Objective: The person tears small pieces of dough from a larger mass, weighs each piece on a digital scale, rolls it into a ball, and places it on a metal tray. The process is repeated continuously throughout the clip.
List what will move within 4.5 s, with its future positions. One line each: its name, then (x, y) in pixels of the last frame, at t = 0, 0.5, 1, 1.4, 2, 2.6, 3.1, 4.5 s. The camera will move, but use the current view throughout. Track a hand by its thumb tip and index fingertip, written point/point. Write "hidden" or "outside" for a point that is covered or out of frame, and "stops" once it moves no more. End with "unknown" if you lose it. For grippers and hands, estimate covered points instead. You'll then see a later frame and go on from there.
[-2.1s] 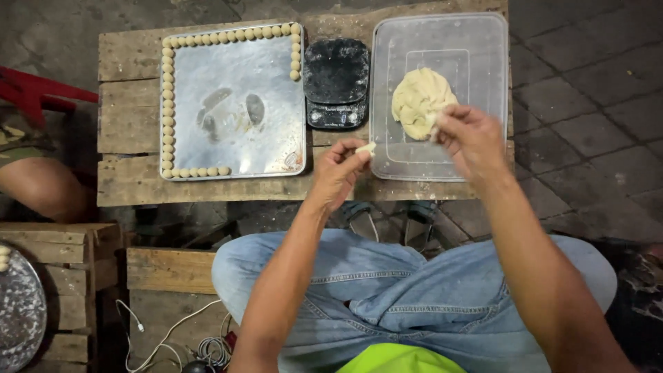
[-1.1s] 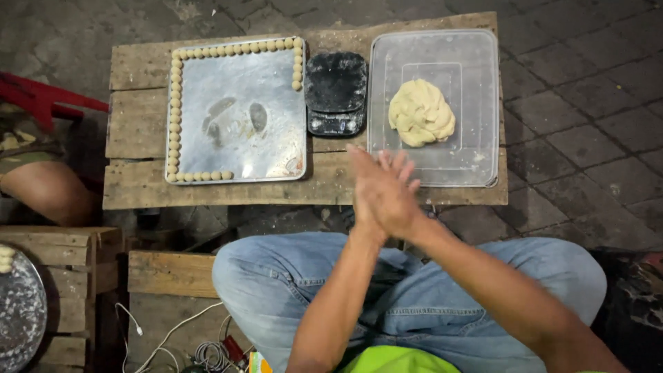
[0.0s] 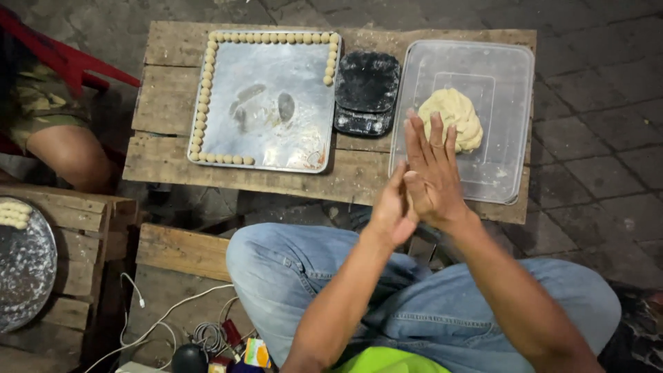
small pale dough piece: hidden (280, 144) (270, 151) (263, 156) (253, 163) stops
small pale dough piece: hidden hidden hidden hidden hidden (467, 140) (433, 119) (371, 90)
left hand: (407, 161)/(425, 157) (287, 147)/(285, 140) (251, 163)/(256, 163) (251, 166)/(258, 151) (432, 177)/(438, 142) (439, 167)/(450, 128) (434, 119)/(426, 112) (463, 145)/(463, 141)
right hand: (404, 172)/(409, 120) (531, 116)/(502, 98) (501, 114)/(480, 105) (492, 118)/(490, 109) (447, 136)/(460, 122) (469, 131)/(475, 123) (459, 112)/(451, 106) (471, 146)/(469, 136)

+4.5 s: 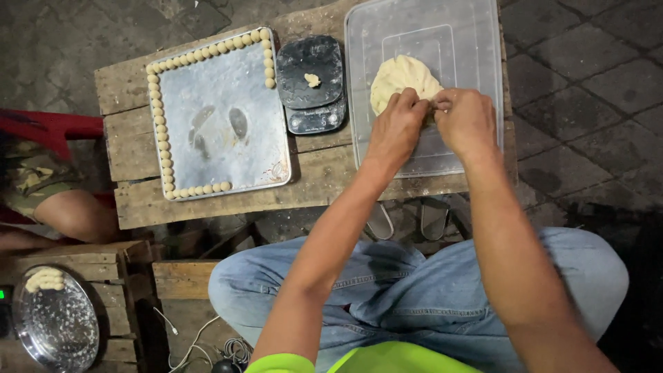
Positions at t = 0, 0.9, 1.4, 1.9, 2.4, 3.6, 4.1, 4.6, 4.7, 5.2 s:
small pale dough piece: (312, 80) (312, 80) (312, 80) (311, 78) (358, 133) hidden hidden hidden hidden hidden
left hand: (426, 115)/(425, 111) (293, 92)/(293, 64) (288, 90)/(283, 69) (311, 83)/(309, 79) (349, 135)/(348, 127) (384, 156)/(397, 145) (356, 137)/(340, 107) (362, 143)/(383, 129) (338, 132)/(367, 108) (359, 132)/(373, 139)
right hand: (438, 113)/(434, 101) (434, 106)/(440, 97) (435, 100)/(443, 91) (420, 102)/(425, 91) (362, 139)/(366, 125) (355, 167)/(354, 112) (322, 213)/(316, 157) (362, 120)/(334, 102) (327, 161)/(310, 127) (339, 146)/(336, 87)

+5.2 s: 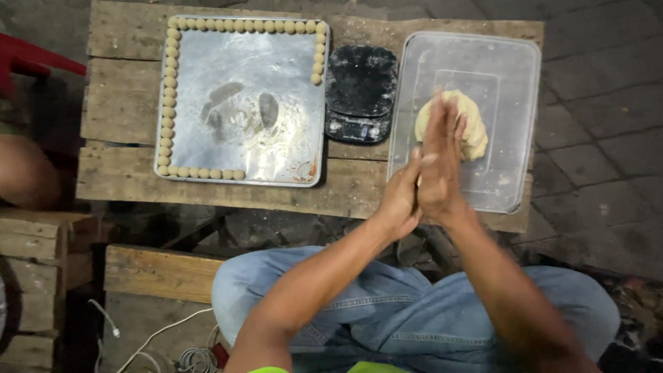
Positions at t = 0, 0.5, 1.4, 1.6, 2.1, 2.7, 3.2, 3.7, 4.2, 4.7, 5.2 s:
small pale dough piece: hidden (395, 150) hidden hidden hidden (251, 176) stops
small pale dough piece: hidden hidden hidden hidden hidden hidden (470, 141) (480, 142) (425, 139) (371, 87) (371, 87)
left hand: (424, 154)/(431, 164) (400, 152)/(405, 141) (249, 180)/(255, 176) (247, 184)/(256, 170) (288, 191)/(294, 168) (429, 209)/(442, 175) (434, 205)/(442, 179) (433, 203)/(440, 179) (433, 151)/(424, 133) (365, 85)/(364, 77) (424, 218)/(429, 195)
right hand: (433, 166)/(435, 107) (524, 135)/(500, 92) (499, 126)/(471, 106) (485, 120)/(477, 107) (481, 138)/(489, 129) (460, 149)/(472, 132) (460, 149)/(470, 138) (475, 146)/(480, 133) (447, 139)/(445, 116) (496, 120)/(494, 112) (474, 144)/(484, 129)

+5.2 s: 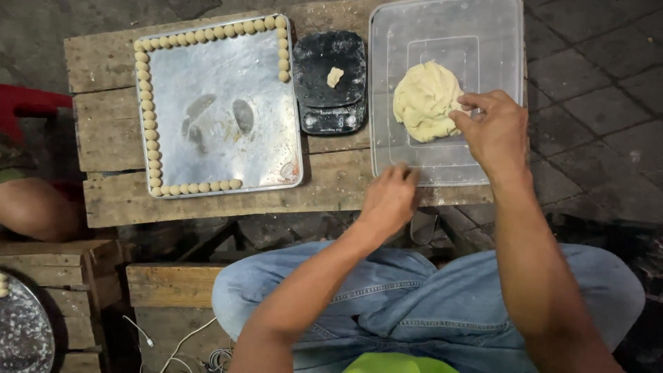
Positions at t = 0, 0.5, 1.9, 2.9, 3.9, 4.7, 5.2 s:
small pale dough piece: (335, 77) (335, 77) (337, 80) (335, 82) (330, 84) (391, 135) (398, 137)
left hand: (413, 203)/(415, 178) (422, 196)/(425, 173) (336, 78)/(334, 76) (335, 97)/(331, 71) (327, 86)/(322, 77) (392, 138)/(383, 129) (393, 140)/(393, 129)
right hand: (452, 118)/(461, 101) (441, 120)/(449, 105) (418, 117)/(420, 104) (425, 112)/(426, 103) (434, 106)/(435, 97) (394, 140)/(395, 130) (404, 144)/(409, 132)

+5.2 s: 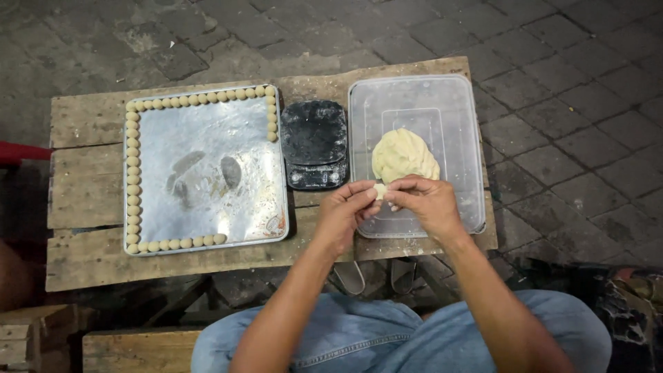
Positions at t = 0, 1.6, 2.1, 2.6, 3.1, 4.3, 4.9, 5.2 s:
small pale dough piece: (379, 192) hidden hidden hidden hidden hidden hidden (229, 240)
left hand: (375, 194)/(374, 184) (396, 206)/(402, 190) (357, 175)/(397, 174) (394, 211)/(406, 205) (377, 190)/(397, 187) (229, 236)/(231, 223) (227, 247)/(233, 231) (334, 241)/(334, 213)
right hand: (385, 198)/(389, 187) (388, 201)/(385, 159) (361, 228)/(373, 184) (401, 191)/(397, 167) (369, 257)/(358, 208) (434, 179)/(419, 149) (435, 165)/(435, 148) (427, 183)/(438, 163)

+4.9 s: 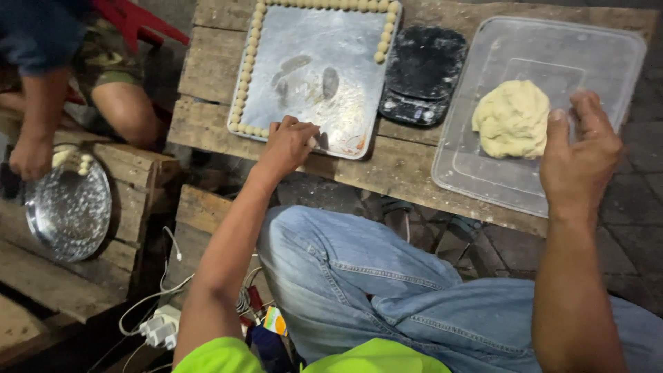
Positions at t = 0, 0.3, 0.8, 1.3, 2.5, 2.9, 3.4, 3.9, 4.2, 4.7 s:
small pale dough piece: hidden hidden hidden (555, 132) (472, 131) (439, 69) stops
left hand: (310, 147)/(318, 135) (409, 172)/(420, 144) (475, 206)/(485, 174) (478, 200)/(489, 174) (466, 137)/(466, 127) (432, 73)/(431, 68) (494, 128)/(502, 114) (520, 132)/(521, 106) (497, 108)/(493, 100) (433, 66)/(431, 64)
right hand: (560, 118)/(568, 99) (533, 146)/(556, 128) (520, 137)/(537, 124) (542, 132)/(551, 125) (485, 137)/(488, 124) (533, 127)/(548, 110) (527, 129)/(539, 120) (535, 115)/(538, 108) (533, 113)/(521, 111) (531, 114)/(529, 106)

